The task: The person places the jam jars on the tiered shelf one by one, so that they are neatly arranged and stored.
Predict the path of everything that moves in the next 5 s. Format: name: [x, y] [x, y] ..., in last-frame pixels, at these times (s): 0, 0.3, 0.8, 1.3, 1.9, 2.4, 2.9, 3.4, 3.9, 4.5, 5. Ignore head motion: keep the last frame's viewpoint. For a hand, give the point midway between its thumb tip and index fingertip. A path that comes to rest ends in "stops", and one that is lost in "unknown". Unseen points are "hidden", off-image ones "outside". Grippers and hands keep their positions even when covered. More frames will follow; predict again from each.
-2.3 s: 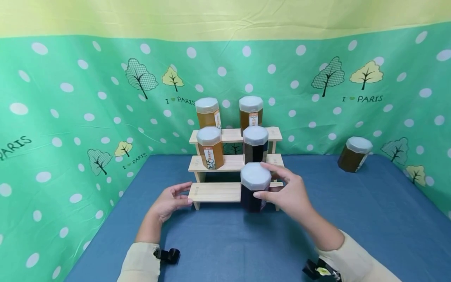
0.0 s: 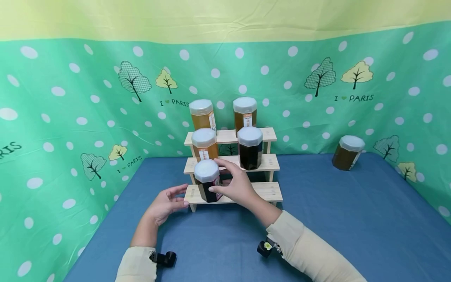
right hand: [209, 174] [217, 176] [234, 179] [251, 183] [277, 180] [294, 175] [312, 173] [328, 169] [345, 163] [357, 155] [360, 145]

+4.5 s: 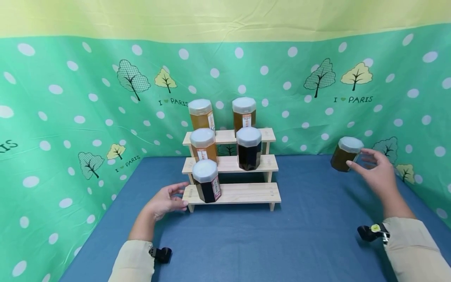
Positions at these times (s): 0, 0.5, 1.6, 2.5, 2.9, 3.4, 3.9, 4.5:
amber-brown jam jar with silver lid: [347, 154] [347, 154] [346, 154] [344, 160] [341, 159] [333, 162] [330, 165] [327, 168]
right hand: [356, 156] [359, 147] [353, 146] [350, 150] [347, 148] [339, 151] [337, 154] [334, 157]

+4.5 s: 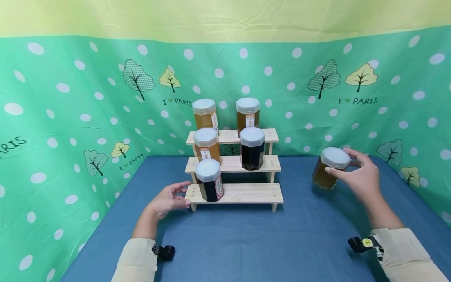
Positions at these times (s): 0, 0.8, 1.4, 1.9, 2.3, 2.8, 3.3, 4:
amber-brown jam jar with silver lid: [330, 168] [322, 170] [313, 173] [302, 177] [290, 180] [277, 181] [264, 183] [255, 179]
right hand: [337, 158] [328, 160] [318, 162] [305, 166] [293, 170] [277, 171] [264, 173] [254, 171]

